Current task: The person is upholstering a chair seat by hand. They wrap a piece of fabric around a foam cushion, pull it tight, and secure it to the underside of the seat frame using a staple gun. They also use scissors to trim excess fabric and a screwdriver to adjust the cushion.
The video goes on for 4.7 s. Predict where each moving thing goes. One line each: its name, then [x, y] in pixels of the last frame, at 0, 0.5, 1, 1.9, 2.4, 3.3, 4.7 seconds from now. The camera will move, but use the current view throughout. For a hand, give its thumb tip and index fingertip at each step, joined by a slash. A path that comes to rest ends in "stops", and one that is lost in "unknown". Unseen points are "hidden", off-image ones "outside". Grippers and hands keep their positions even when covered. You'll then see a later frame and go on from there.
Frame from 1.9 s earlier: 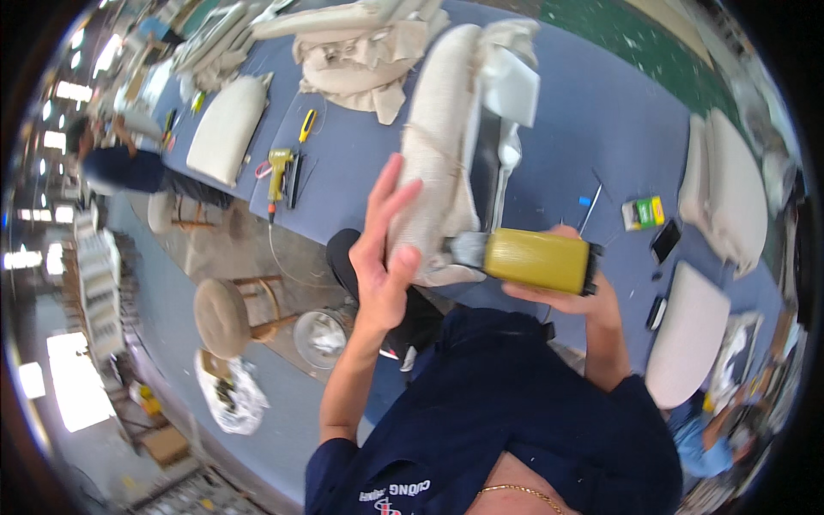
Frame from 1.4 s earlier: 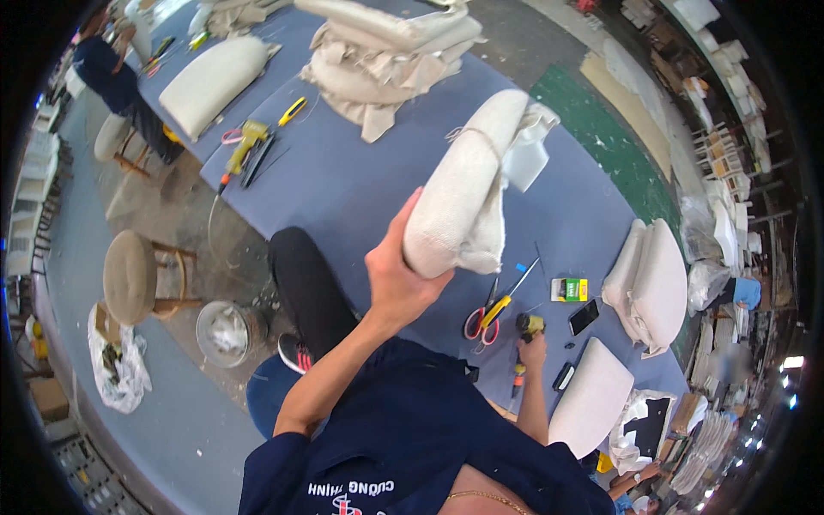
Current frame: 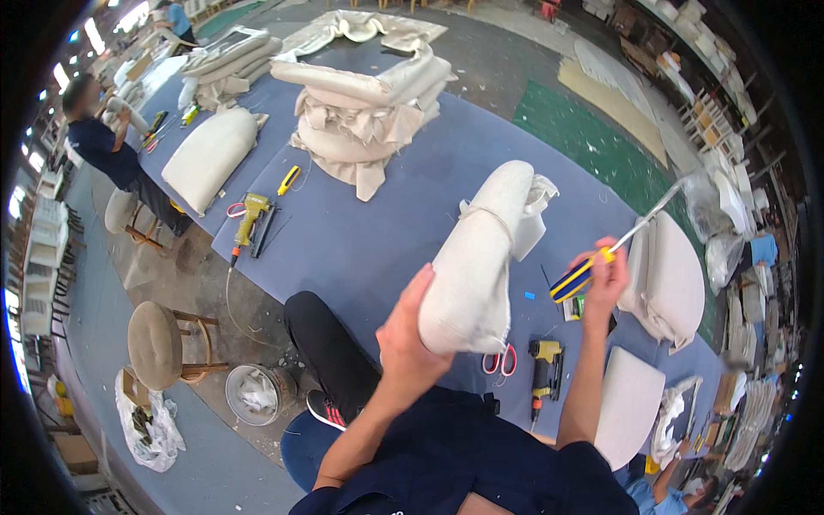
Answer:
beige fabric-covered chair seat: [479, 260] [471, 280] [494, 253] [416, 241] [406, 244] [390, 258] [411, 241]
yellow-handled screwdriver: [596, 261] [530, 321] [519, 325] stops
red and white scissors: [500, 358] [500, 358] [510, 350] [486, 337] [439, 296] [411, 304] [470, 299]
left hand: [460, 323]/[434, 268] [441, 298]/[501, 264] [465, 253]/[451, 246] [396, 228]/[376, 234] [363, 231]/[365, 233] [368, 260]/[370, 250] [362, 264]/[365, 254]
right hand: [593, 257]/[591, 248] [515, 342]/[523, 336] [489, 361]/[502, 352] [511, 319]/[482, 317] [445, 279]/[444, 288] [432, 293]/[449, 281] [450, 310]/[468, 316]

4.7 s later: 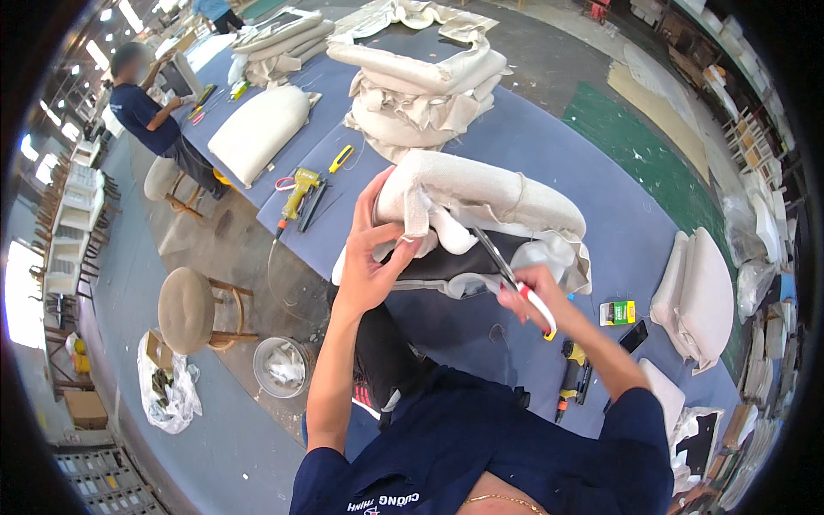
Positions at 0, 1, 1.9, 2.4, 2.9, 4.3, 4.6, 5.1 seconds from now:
beige fabric-covered chair seat: [466, 225] [486, 250] [415, 298] [409, 299] [454, 283] [562, 250] [569, 263] [595, 286]
red and white scissors: [519, 286] [526, 360] [526, 360] [526, 360] [526, 360] [526, 360] [526, 360] [512, 352]
white padding scrap: [451, 232] [482, 253] [399, 198] [267, 383] hidden hidden hidden hidden
left hand: [416, 244]/[420, 234] [472, 271]/[473, 265] [396, 246]/[394, 232] [272, 373]/[276, 377] [424, 295]/[402, 252] [563, 231]/[584, 219] [542, 229]/[560, 203] [591, 210]/[603, 202]
right hand: [495, 297]/[510, 306] [466, 289]/[467, 272] [461, 244]/[460, 209] [485, 253]/[477, 200] [533, 252]/[520, 230] [572, 254]/[574, 250] [557, 287]/[556, 288] [515, 357]/[528, 350]

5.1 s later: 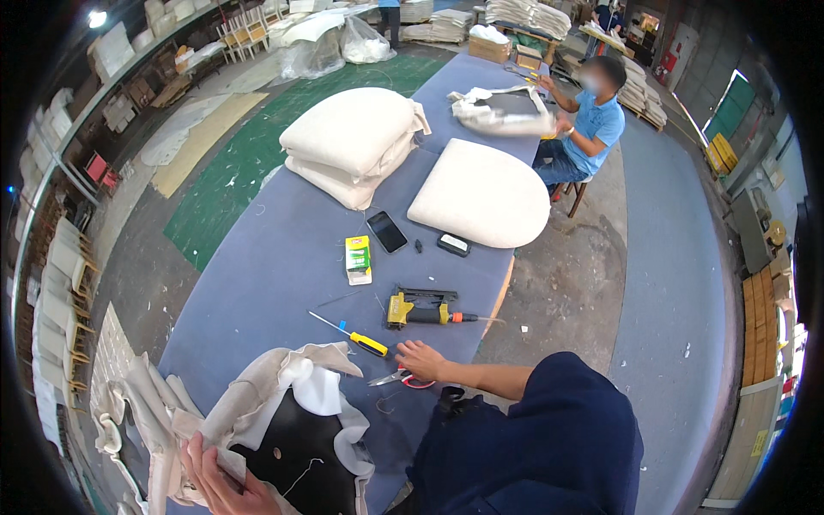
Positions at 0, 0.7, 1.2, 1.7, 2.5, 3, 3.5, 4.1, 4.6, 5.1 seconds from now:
beige fabric-covered chair seat: [290, 431] [285, 433] [262, 485] [260, 497] [261, 482] [290, 480] [290, 498] [274, 508] [232, 486] [212, 466]
red and white scissors: [406, 377] [393, 384] [314, 469] outside outside [411, 359] [412, 372] stops
left hand: [222, 460]/[211, 445] [219, 487]/[205, 481] [241, 508]/[234, 507] outside outside outside [317, 510]/[259, 501] [247, 443]/[252, 447] [211, 439]/[212, 438] [214, 474]/[201, 456]
right hand: [411, 370]/[403, 358] [417, 394]/[407, 388] [324, 484]/[347, 481] outside outside [407, 368]/[411, 358] [282, 451]/[289, 432] [265, 477]/[290, 467] [214, 451]/[244, 459] [210, 461]/[230, 472]

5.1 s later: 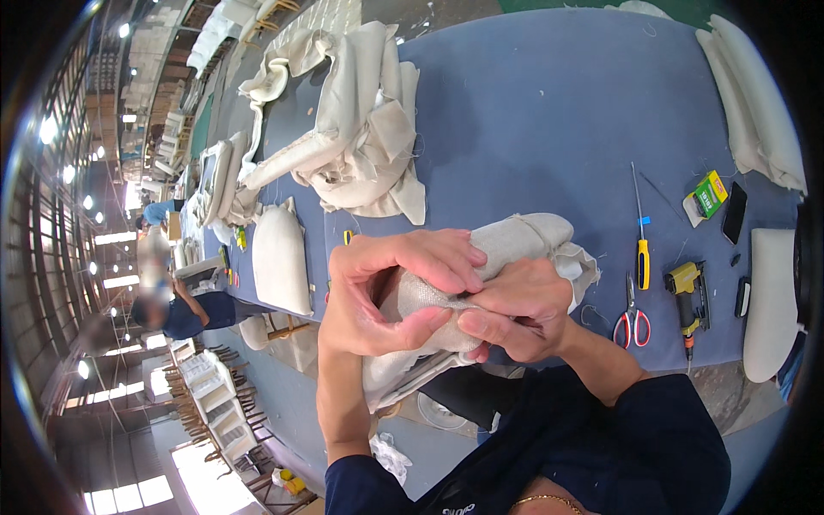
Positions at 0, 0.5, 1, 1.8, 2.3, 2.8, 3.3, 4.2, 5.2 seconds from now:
beige fabric-covered chair seat: [451, 309] [470, 419] [487, 427] [472, 435] [508, 418] [412, 430] [401, 357] [405, 381] [461, 344]
yellow pneumatic staple gun: [688, 297] [688, 297] [688, 297] [688, 297] [688, 297] [688, 297] [688, 297] [688, 297] [705, 283]
left hand: [436, 315]/[450, 287] [562, 367]/[550, 342] [571, 427]/[555, 401] [533, 454]/[514, 442] [615, 457]/[606, 441] [405, 351]/[404, 345] [329, 305]/[352, 253] [438, 293]/[405, 258] [525, 250]/[492, 199]
right hand: [464, 315]/[467, 333] [598, 322]/[586, 291] [615, 365]/[609, 348] [586, 375]/[588, 354] [635, 396]/[640, 373] [422, 362]/[453, 354] [362, 308]/[399, 309] [566, 243]/[567, 242] [697, 277]/[703, 267]

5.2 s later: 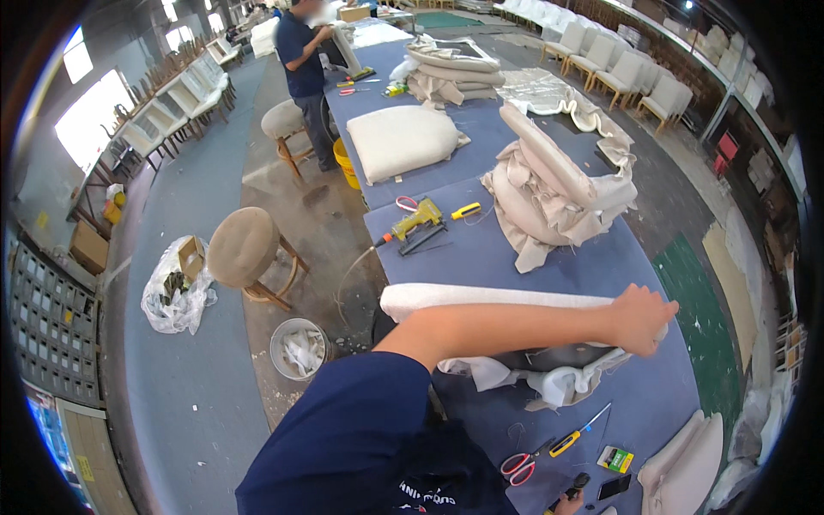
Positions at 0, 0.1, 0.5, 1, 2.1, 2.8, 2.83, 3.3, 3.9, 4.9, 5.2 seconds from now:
beige fabric-covered chair seat: [528, 348] [526, 349] [558, 349] [562, 352] [591, 351] [593, 348] [590, 345] [602, 346] [601, 354] [588, 343] [592, 350]
yellow pneumatic staple gun: [570, 494] [568, 506] [658, 422] [665, 392] [700, 394] [700, 406] [702, 406] [703, 398] [675, 404] [682, 396] [668, 404]
left hand: [645, 345]/[659, 319] [646, 347]/[658, 320] [649, 341]/[661, 319] [641, 339]/[660, 323] [655, 334]/[676, 321] [659, 324]/[664, 309] [663, 315]/[656, 304] [653, 328]/[676, 312] [631, 330]/[682, 327] [621, 326]/[661, 309] [612, 338]/[665, 323]
right hand: [569, 487]/[575, 487] [573, 490]/[578, 489] [626, 420]/[627, 421] [621, 389]/[626, 388] [643, 376]/[649, 373] [636, 378]/[636, 375] [637, 378]/[638, 375] [636, 369]/[644, 365] [606, 375]/[615, 370] [611, 370]/[620, 362] [597, 377]/[607, 369]

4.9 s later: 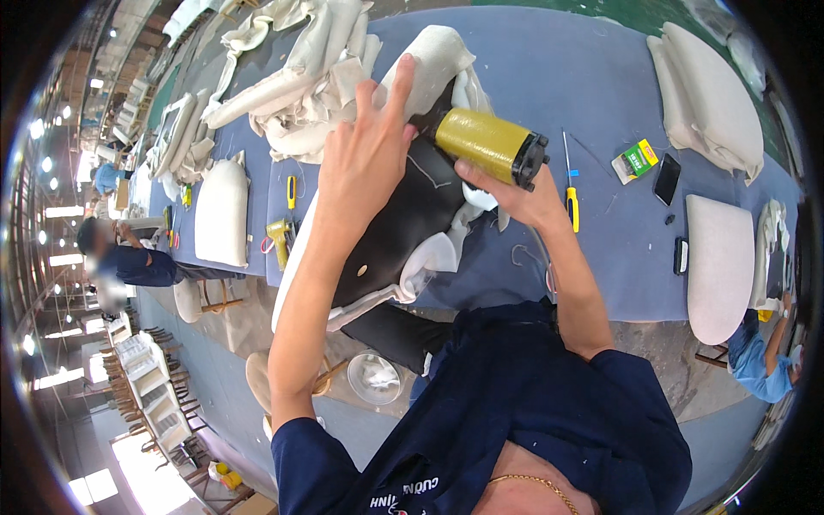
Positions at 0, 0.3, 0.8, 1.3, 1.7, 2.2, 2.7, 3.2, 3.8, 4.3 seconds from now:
beige fabric-covered chair seat: [393, 193] [398, 197] [401, 197] [402, 190] [411, 186] [421, 209] [411, 216] [386, 220] [402, 245] [389, 264]
yellow pneumatic staple gun: [484, 145] [489, 163] [490, 191] [450, 167] [449, 175] [501, 233] [492, 229] [453, 209] [517, 247] [477, 298]
left hand: [406, 128]/[405, 62] [413, 150]/[422, 66] [369, 94]/[379, 86] [373, 141]/[358, 97] [382, 159]/[385, 94] [401, 171]/[414, 123] [392, 178]/[379, 142] [365, 205]/[352, 145] [366, 207]/[387, 160] [339, 269]/[372, 244]
right hand: [456, 170]/[466, 142] [460, 187]/[468, 160] [465, 220]/[479, 196] [429, 199]/[444, 170] [430, 211]/[449, 171] [473, 254]/[478, 229] [463, 247]/[469, 229] [426, 239]/[427, 217] [483, 274]/[490, 256] [456, 323]/[453, 302]

